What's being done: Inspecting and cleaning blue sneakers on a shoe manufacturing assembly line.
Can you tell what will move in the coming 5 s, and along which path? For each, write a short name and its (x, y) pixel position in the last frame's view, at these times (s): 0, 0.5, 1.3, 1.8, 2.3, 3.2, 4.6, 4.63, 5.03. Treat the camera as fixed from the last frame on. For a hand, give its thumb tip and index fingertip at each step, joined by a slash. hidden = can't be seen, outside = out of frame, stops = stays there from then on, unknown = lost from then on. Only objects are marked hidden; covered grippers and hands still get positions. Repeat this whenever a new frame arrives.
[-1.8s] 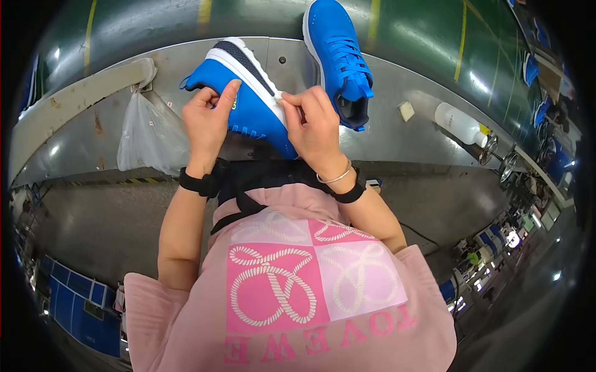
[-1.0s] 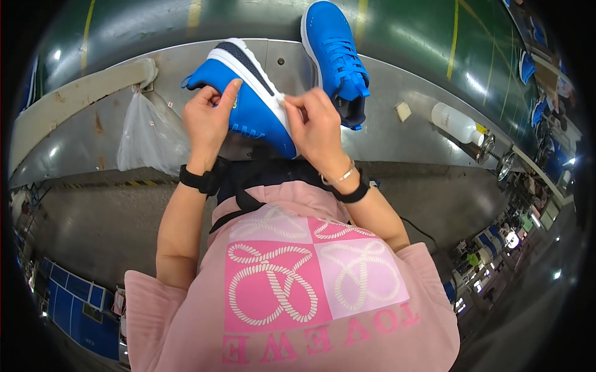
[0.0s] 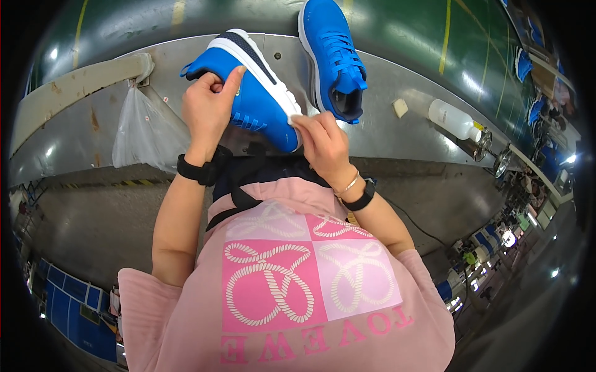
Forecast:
blue sneaker with white sole: (248, 91) (251, 90) (255, 89) (252, 89) (231, 104) stops
small white cloth: (292, 120) (282, 100) (303, 116) (307, 129) (283, 135) (286, 134) (275, 117) (278, 121) (281, 119)
left hand: (240, 72)/(226, 95) (249, 64)/(232, 86) (250, 64)/(235, 85) (250, 64)/(237, 84) (224, 81)/(209, 109) (223, 78)/(210, 106) stops
right hand: (297, 126)/(296, 120) (291, 110)/(290, 103) (296, 114)/(306, 115) (300, 127)/(311, 126) (275, 134)/(285, 132) (279, 134)/(289, 132) (268, 117)/(279, 116) (272, 122)/(282, 120) (274, 118)/(284, 116)

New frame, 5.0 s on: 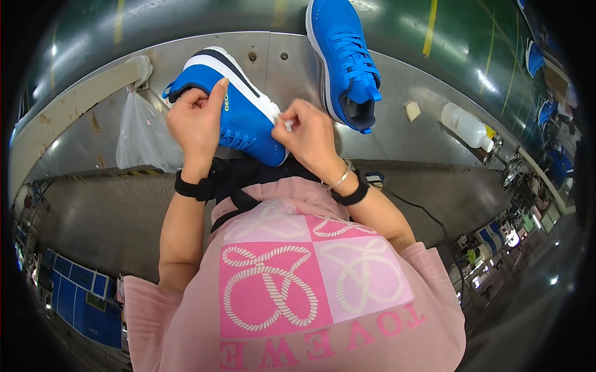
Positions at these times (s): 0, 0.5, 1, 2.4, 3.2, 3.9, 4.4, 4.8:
small white cloth: (287, 124) (347, 134) (379, 98) stops
beige rubber eraser block: (412, 111) (412, 111) (414, 110) (284, 127) (283, 122) (284, 129) (289, 135) (293, 143)
right hand: (279, 122)/(290, 120) (345, 141)/(353, 139) (410, 112)/(423, 104) (275, 127)/(286, 121) (275, 125)/(286, 119) (275, 130)/(288, 125) (277, 132)/(290, 129) (287, 143)/(298, 139)

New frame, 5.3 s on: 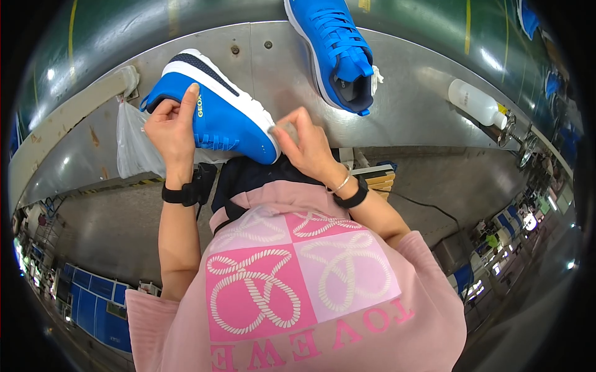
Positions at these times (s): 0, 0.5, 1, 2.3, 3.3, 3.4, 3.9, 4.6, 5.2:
blue sneaker with white sole: (216, 107) (218, 105) (219, 103) outside outside stops
blue sneaker with white sole: (333, 49) (333, 49) (333, 49) (333, 29) outside stops
blue sneaker with white sole: hidden hidden hidden hidden hidden hidden hidden outside (260, 84)
beige rubber eraser block: (278, 130) (275, 126) (302, 134) (407, 111) stops
left hand: (193, 86)/(192, 104) (198, 82)/(192, 109) (199, 77)/(192, 104) (196, 13)/(173, 17) unknown
right hand: (274, 128)/(284, 119) (261, 124)/(275, 114) (296, 137)/(306, 128) (335, 108)/(354, 86) (264, 53)/(274, 77) (259, 53)/(269, 80) (260, 46)/(273, 76) (355, 27)/(341, 35) (322, 69)/(335, 50)

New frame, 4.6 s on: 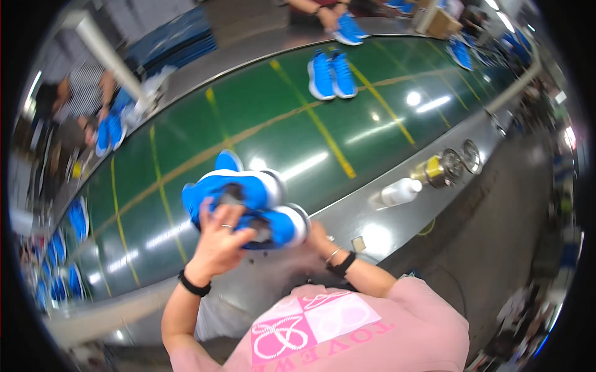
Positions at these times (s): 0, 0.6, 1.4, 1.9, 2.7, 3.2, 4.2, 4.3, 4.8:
blue sneaker with white sole: (191, 200) (191, 200) (182, 198) (176, 203) (169, 222) stops
blue sneaker with white sole: (228, 163) (228, 163) (228, 163) (201, 198) (189, 218) stops
blue sneaker with white sole: (237, 191) (263, 247) (262, 245) (265, 246) (267, 244) (297, 241) (294, 247) (294, 248) (300, 245)
blue sneaker with white sole: (267, 228) (270, 275) (270, 275) (270, 275) (269, 273) (261, 268) (256, 264) stops
left hand: (242, 248)/(251, 234) (226, 251)/(211, 236) (190, 206)/(184, 195) (221, 218)/(211, 211) (290, 287)/(262, 276) (263, 287)/(261, 276) (262, 286)/(266, 276) (263, 289)/(266, 278) (267, 293)/(266, 281)
right hand: (297, 221)/(296, 229) (292, 255)/(294, 242) (292, 251)/(287, 239) (292, 250)/(288, 238) (288, 244)/(278, 228) (314, 245)/(305, 241) (311, 253)/(300, 247) (313, 254)/(301, 247) (326, 246)/(310, 244)

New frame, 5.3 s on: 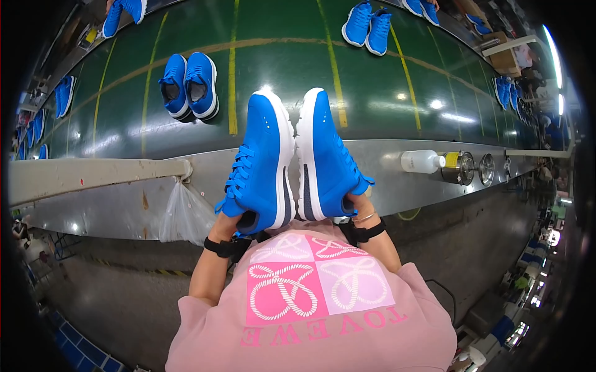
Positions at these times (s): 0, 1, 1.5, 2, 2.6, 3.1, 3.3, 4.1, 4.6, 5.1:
blue sneaker with white sole: (327, 156) (299, 164) (306, 169) (306, 169) (306, 169) (306, 169) (306, 169) (305, 165) stops
blue sneaker with white sole: (262, 163) (251, 172) (244, 172) stops
small white cotton wad: hidden hidden (410, 184) (451, 177) (451, 184) (454, 183) (421, 190) (322, 149) (302, 132) (298, 140)
left hand: (250, 196)/(254, 176) (240, 196)/(241, 189) (201, 198)/(203, 205) (252, 179)/(253, 174) (264, 176)/(266, 171) (268, 183)/(271, 176) (273, 183)/(277, 174) (296, 188)/(287, 156) (307, 197)/(284, 158) (307, 198)/(283, 158)
right hand: (339, 177)/(327, 167) (299, 186)/(291, 187) (411, 182)/(402, 182) (458, 175)/(451, 177) (456, 181)/(453, 181) (459, 188)/(454, 188) (426, 189)/(424, 189) (323, 156)/(326, 149) (306, 140)/(305, 135) (303, 143)/(302, 140)

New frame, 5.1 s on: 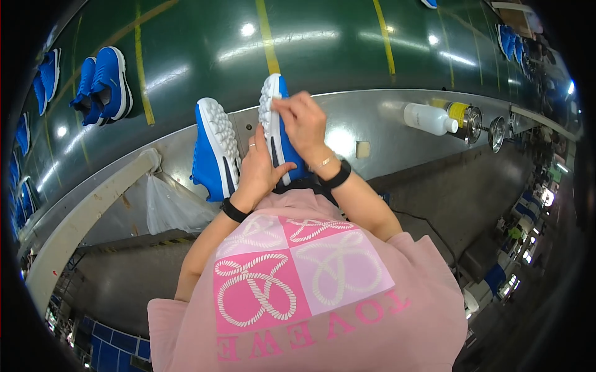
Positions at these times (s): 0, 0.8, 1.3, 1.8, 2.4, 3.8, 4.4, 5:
small white cotton wad: (273, 103) (270, 106) (270, 120) (274, 94) (272, 111) (346, 122) (271, 97) (265, 116)
left hand: (292, 166)/(259, 124) (293, 165)/(258, 124) (293, 164)/(259, 123) (294, 163)/(259, 122) (294, 162)/(259, 122) (253, 153)/(252, 139) (291, 170)/(294, 160) (296, 168)/(298, 157)
right hand: (280, 107)/(278, 103) (278, 108)/(276, 106) (277, 118)/(274, 113) (279, 103)/(277, 101) (281, 112)/(277, 110) (347, 120)/(349, 117) (281, 105)/(279, 96) (270, 114)/(270, 111)

